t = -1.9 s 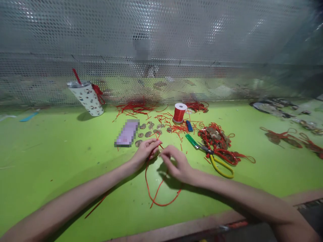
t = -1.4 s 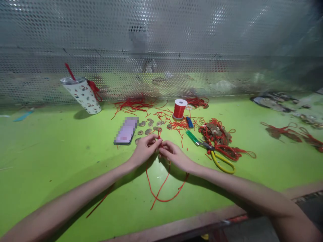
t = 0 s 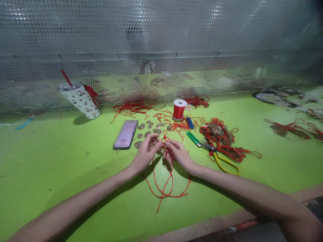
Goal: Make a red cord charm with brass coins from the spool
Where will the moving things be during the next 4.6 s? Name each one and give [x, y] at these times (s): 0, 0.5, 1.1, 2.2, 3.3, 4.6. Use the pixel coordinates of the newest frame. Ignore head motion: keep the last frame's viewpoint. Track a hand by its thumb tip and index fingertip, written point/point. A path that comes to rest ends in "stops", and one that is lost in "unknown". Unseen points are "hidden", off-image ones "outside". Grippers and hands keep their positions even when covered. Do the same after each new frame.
left hand: [163, 142]/[162, 138] [163, 142]/[161, 146] [165, 144]/[163, 145] [165, 146]/[163, 147] [165, 144]/[163, 146] [163, 143]/[162, 143]
right hand: [164, 142]/[164, 149] [161, 145]/[161, 151] [164, 145]/[167, 141] [167, 146]/[165, 145] [187, 144]/[177, 140] [163, 146]/[164, 149]

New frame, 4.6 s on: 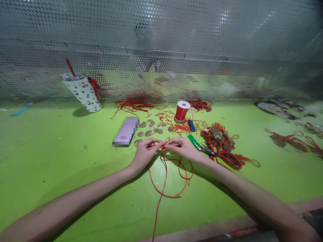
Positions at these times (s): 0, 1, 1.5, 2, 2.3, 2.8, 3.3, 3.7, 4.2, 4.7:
left hand: [164, 143]/[163, 143] [166, 147]/[164, 148] [163, 143]/[164, 145] [164, 144]/[165, 147] [166, 146]/[166, 149] [165, 144]/[165, 148] stops
right hand: [164, 146]/[164, 149] [168, 144]/[168, 145] [170, 139]/[171, 142] [171, 140]/[171, 147] [169, 144]/[169, 148] [167, 145]/[167, 147] [166, 146]/[166, 148] [166, 147]/[167, 150] [165, 144]/[166, 146] [162, 150]/[166, 155]

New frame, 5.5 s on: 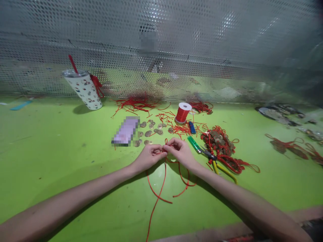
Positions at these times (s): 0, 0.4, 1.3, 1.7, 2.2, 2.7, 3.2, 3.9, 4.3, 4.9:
red knotted cord: [166, 149] [165, 148] [165, 145] [165, 146] [170, 143] [167, 143] [160, 143] [162, 144] stops
left hand: [168, 153]/[166, 157] [168, 151]/[165, 156] [166, 146]/[164, 149] [165, 146]/[162, 149] [179, 202]/[178, 205] [165, 147]/[165, 142] [163, 146]/[162, 145] [165, 148]/[163, 146] [164, 147]/[163, 146] [163, 145]/[161, 147]
right hand: [162, 146]/[167, 148] [163, 143]/[167, 147] [167, 142]/[169, 147] [164, 147]/[166, 148] [169, 139]/[171, 143] [167, 143]/[168, 145] [170, 142]/[170, 140] [167, 146]/[168, 148] [165, 148]/[167, 146] [168, 148]/[166, 149]

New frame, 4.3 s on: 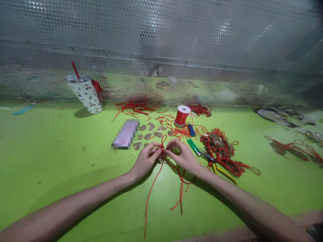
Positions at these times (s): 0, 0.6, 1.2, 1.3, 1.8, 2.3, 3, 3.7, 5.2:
left hand: [164, 150]/[163, 149] [163, 148]/[161, 150] [164, 152]/[161, 150] [163, 151]/[161, 148] [163, 150]/[160, 146] [165, 152]/[163, 152] [163, 152]/[163, 151] [163, 151]/[162, 152] [141, 169]/[140, 165]

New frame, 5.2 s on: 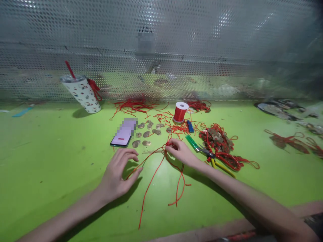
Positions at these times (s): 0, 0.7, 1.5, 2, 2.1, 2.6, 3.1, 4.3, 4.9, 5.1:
red knotted cord: [167, 145] [166, 149] [160, 147] [162, 145] [163, 144] [162, 146] [162, 145] [163, 147] stops
left hand: [140, 166]/[138, 163] [166, 156]/[165, 151] [169, 151]/[161, 155] [167, 148]/[164, 152] [167, 147]/[163, 151] [169, 152]/[162, 151] [166, 145]/[161, 151] [165, 146]/[163, 151] [166, 147]/[161, 154] [166, 147]/[161, 155]
right hand: [166, 148]/[169, 150] [165, 154]/[167, 155] [163, 146]/[164, 149] [169, 141]/[171, 146] [170, 141]/[172, 145] [169, 143]/[171, 147] [171, 143]/[173, 147] [168, 147]/[168, 147] [165, 150]/[168, 153] [166, 151]/[169, 155]

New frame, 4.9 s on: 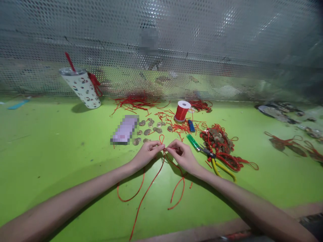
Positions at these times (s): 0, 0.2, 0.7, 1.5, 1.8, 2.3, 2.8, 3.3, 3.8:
red knotted cord: [164, 147] [164, 148] [164, 146] [161, 142] [163, 143] [164, 144] [169, 141] [172, 140] [165, 144]
left hand: [167, 146]/[162, 153] [167, 145]/[162, 153] [169, 150]/[163, 152] [167, 141]/[162, 145] [169, 144]/[164, 148] [166, 146]/[163, 147] [163, 139]/[163, 140] [173, 170]/[174, 169] [167, 148]/[165, 145]
right hand: [167, 149]/[169, 152] [167, 149]/[170, 154] [168, 147]/[169, 149] [158, 188]/[163, 190] [166, 151]/[167, 145] [163, 151]/[162, 153] [170, 142]/[172, 152] [172, 140]/[173, 148] [166, 147]/[166, 156]

